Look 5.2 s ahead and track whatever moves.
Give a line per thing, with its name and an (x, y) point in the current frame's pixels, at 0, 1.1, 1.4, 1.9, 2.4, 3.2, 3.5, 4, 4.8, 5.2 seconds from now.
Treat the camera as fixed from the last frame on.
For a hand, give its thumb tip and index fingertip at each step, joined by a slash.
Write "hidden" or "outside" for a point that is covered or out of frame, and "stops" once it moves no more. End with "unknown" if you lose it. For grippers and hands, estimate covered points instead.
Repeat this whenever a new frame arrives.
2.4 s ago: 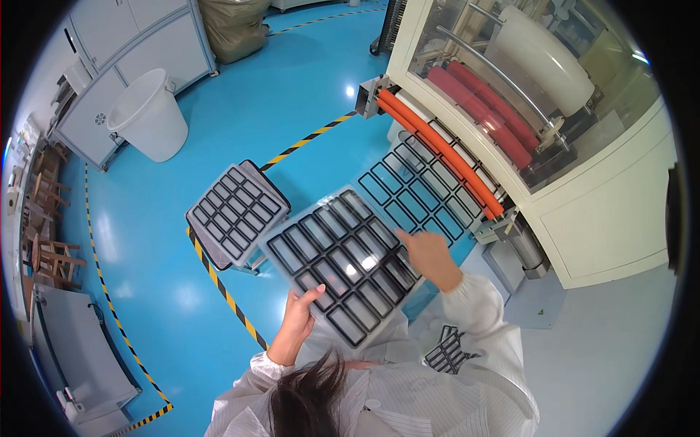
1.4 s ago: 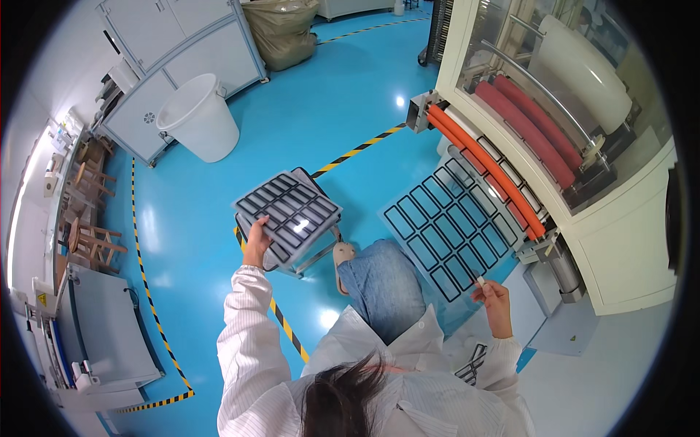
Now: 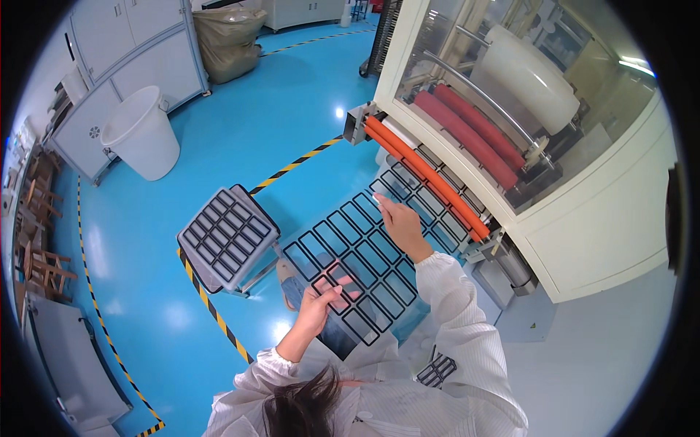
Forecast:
small white-handled knife: (376, 198) (400, 252) (441, 302) (429, 281) (420, 279) (404, 295) (399, 303) (410, 310) (344, 208) (329, 211)
stack of clear sheets with black frames: (355, 268) (346, 275) (298, 248) (309, 141) (325, 130) (361, 182) (307, 178) (322, 278) (328, 284) (317, 295)
left hand: (338, 288)/(336, 265) (324, 298)/(321, 276) (269, 282)/(260, 256) (259, 221)/(253, 164) (248, 227)/(241, 161) (307, 250)/(314, 188) (262, 233)/(258, 184) (270, 285)/(291, 275) (309, 304)/(311, 292) (300, 311)/(301, 297)
right hand: (381, 208)/(377, 195) (415, 266)/(404, 252) (457, 303)/(452, 301) (438, 284)/(431, 285) (429, 282)/(421, 284) (415, 297)/(406, 299) (410, 304)/(401, 305) (420, 308)/(408, 316) (352, 220)/(347, 208) (337, 224)/(331, 210)

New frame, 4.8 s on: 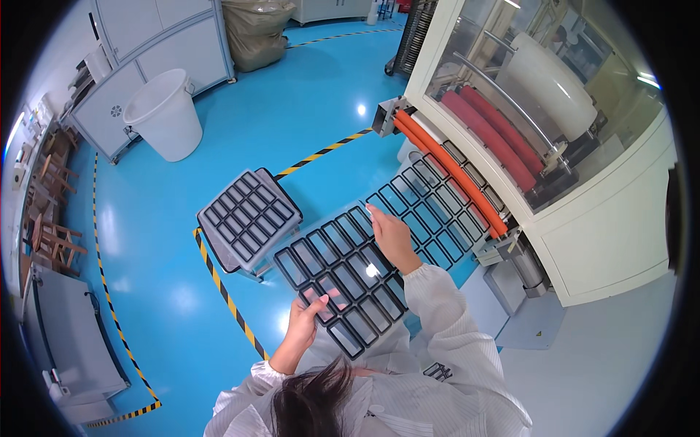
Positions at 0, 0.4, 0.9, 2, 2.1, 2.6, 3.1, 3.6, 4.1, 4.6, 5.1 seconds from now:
small white-handled knife: (367, 205) (352, 208) (395, 286) (444, 262) (434, 230) (388, 192) (371, 197) (434, 298) (437, 302) (433, 289) (331, 228)
stack of clear sheets with black frames: (346, 279) (333, 288) (330, 293) (378, 256) (378, 255) (365, 262) (355, 271) (349, 279) (352, 271) (373, 277) (375, 279)
left hand: (325, 297)/(328, 286) (315, 303)/(318, 290) (303, 310)/(304, 296) (359, 264)/(363, 259) (358, 267)/(362, 261) (347, 277)/(352, 270) (336, 283)/(341, 275) (322, 289)/(326, 282) (331, 280)/(334, 271) (355, 283)/(361, 274) (373, 286)/(378, 280)
right hand: (374, 218)/(370, 206) (359, 221)/(354, 207) (403, 296)/(400, 292) (453, 270)/(447, 268) (443, 243)/(441, 234) (394, 201)/(390, 191) (383, 211)/(377, 198) (441, 303)/(436, 294) (451, 306)/(446, 303) (446, 296)/(436, 287) (341, 231)/(333, 222)

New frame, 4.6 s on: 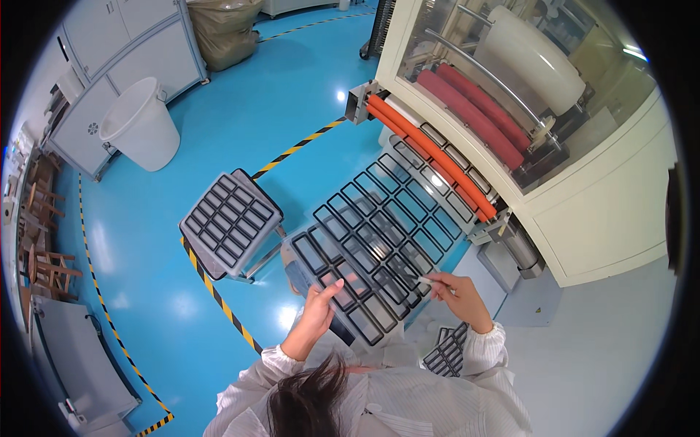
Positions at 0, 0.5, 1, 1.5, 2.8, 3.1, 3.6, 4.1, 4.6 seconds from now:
small white-handled knife: (423, 281) (309, 228) (288, 241) (268, 244) (336, 205) (327, 211) (373, 288) (413, 290) (421, 277)
stack of clear sheets with black frames: (359, 273) (361, 276) (351, 278) (338, 287) (317, 286) (310, 293) (301, 303) (286, 296) (346, 257)
left hand: (341, 282)/(346, 271) (360, 283)/(365, 276) (347, 281)/(355, 278) (333, 286)/(341, 281) (295, 306)/(300, 293) (289, 310)/(293, 300) (276, 321)/(278, 309) (263, 312)/(268, 300) (326, 270)/(328, 271)
right hand: (438, 287)/(427, 279) (320, 230)/(311, 221) (295, 241)/(289, 235) (284, 250)/(272, 239) (343, 215)/(338, 205) (334, 220)/(330, 211) (384, 298)/(378, 291) (422, 292)/(412, 291) (431, 279)/(422, 282)

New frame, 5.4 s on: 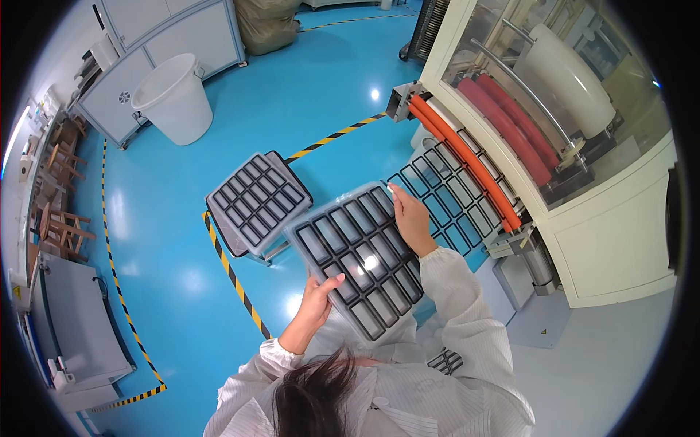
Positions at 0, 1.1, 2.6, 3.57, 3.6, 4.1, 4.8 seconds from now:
small white-handled knife: (389, 187) (441, 284) (411, 174) (408, 221) (412, 228) (446, 235) (313, 197)
stack of clear sheets with black frames: (359, 260) (341, 272) (382, 246) (361, 264) (359, 265) (370, 258) (366, 265)
left hand: (340, 275)/(343, 265) (318, 284)/(320, 276) (362, 262)/(362, 259) (334, 273)/(330, 273) (333, 274)/(329, 274) (350, 270)/(349, 269) (363, 268)/(364, 269)
right hand: (396, 197)/(392, 184) (450, 289)/(445, 284) (418, 183)/(415, 172) (415, 228)/(409, 218) (421, 238)/(415, 228) (460, 256)/(446, 242) (316, 217)/(316, 211)

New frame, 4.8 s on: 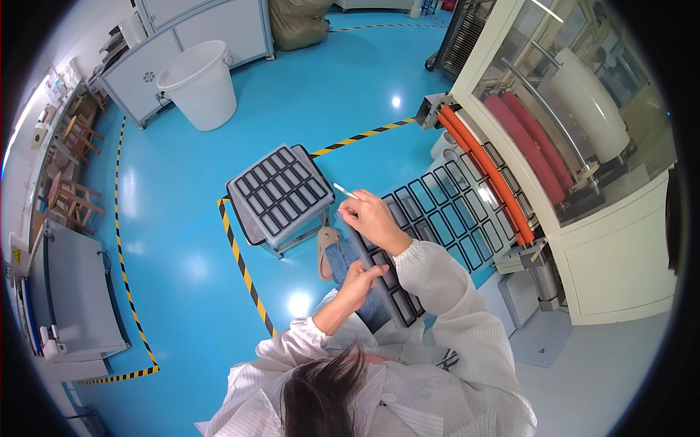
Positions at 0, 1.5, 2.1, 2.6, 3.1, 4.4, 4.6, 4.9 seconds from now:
small white-handled knife: (345, 191) (434, 186) (410, 184) (401, 194) (387, 201) (447, 298) (442, 303) (434, 305)
stack of clear sheets with black frames: (388, 262) (402, 245) (384, 258) (373, 265) (360, 274) (277, 185) (278, 187) (285, 190)
left hand: (384, 266)/(385, 267) (370, 262)/(374, 253) (353, 274)/(352, 270) (341, 278)/(340, 275) (329, 284)/(325, 283) (256, 190)/(259, 186) (254, 190)/(255, 187) (262, 204)/(258, 195)
right hand: (345, 211)/(346, 205) (441, 194)/(446, 186) (418, 197)/(419, 194) (409, 213)/(405, 193) (392, 216)/(390, 200) (453, 303)/(443, 301) (450, 307)/(440, 305) (444, 311)/(433, 309)

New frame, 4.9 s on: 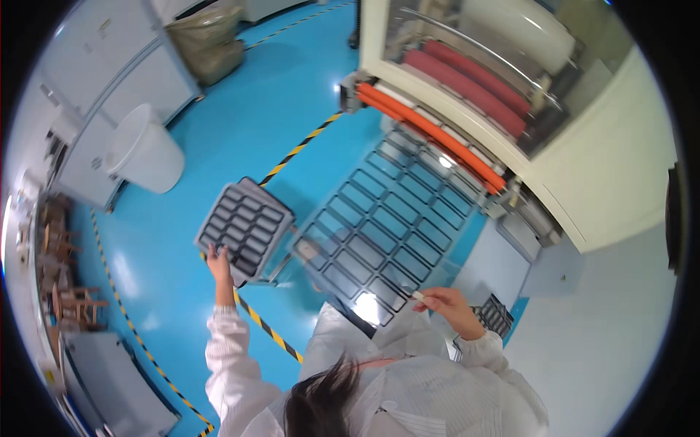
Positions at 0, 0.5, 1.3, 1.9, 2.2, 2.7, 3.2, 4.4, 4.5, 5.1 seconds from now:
small white-handled knife: (417, 295) (420, 223) (346, 192) (442, 278) (458, 252) (471, 272) (388, 162) (453, 261) (462, 281) (455, 248)
stack of clear sheets with black frames: (366, 249) (358, 261) (336, 273) (347, 265) (335, 269) (386, 228) (375, 226) (361, 246) (358, 245) (364, 247)
left hand: (228, 249)/(222, 242) (331, 283)/(322, 259) (326, 297)/(318, 272) (322, 302)/(312, 276) (314, 299)/(307, 273) (374, 242)/(371, 231) (364, 254)/(356, 234) (331, 280)/(326, 259) (332, 277)/(327, 257) (329, 281)/(325, 262)
right hand: (429, 298)/(418, 298) (427, 234)/(422, 228) (357, 203)/(348, 192) (448, 273)/(448, 271) (469, 250)/(463, 255) (480, 262)/(471, 263) (397, 170)/(390, 157) (469, 271)/(456, 260) (476, 282)/(466, 275) (468, 251)/(457, 254)

